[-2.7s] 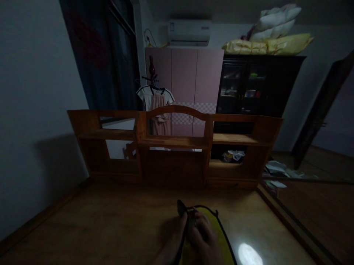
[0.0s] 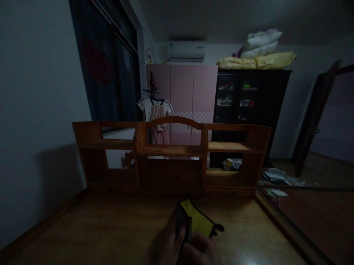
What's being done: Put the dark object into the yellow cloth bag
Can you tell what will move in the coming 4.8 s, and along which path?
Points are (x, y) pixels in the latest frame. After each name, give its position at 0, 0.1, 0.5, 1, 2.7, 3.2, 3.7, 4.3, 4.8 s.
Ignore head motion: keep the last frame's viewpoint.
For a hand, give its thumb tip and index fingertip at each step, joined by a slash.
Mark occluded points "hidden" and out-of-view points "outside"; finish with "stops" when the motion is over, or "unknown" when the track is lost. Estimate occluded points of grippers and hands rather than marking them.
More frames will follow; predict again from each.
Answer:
yellow cloth bag with dark trim: (195, 222) (195, 224) (199, 236) (196, 234) hidden (187, 224) (188, 229) (187, 243) (186, 248)
left hand: (183, 227)/(182, 220) (183, 229)/(182, 222) (179, 217)/(185, 230) (184, 245)/(183, 229) unknown

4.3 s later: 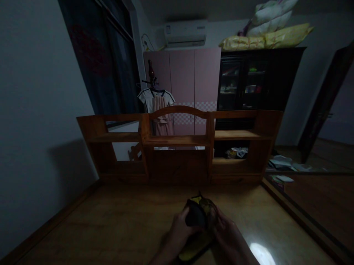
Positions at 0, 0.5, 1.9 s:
yellow cloth bag with dark trim: (198, 225) (198, 229) (206, 217)
small dark shiny object: (211, 214) hidden (201, 214)
left hand: (204, 231)/(197, 211) (203, 225)/(197, 213) (210, 243)/(204, 208)

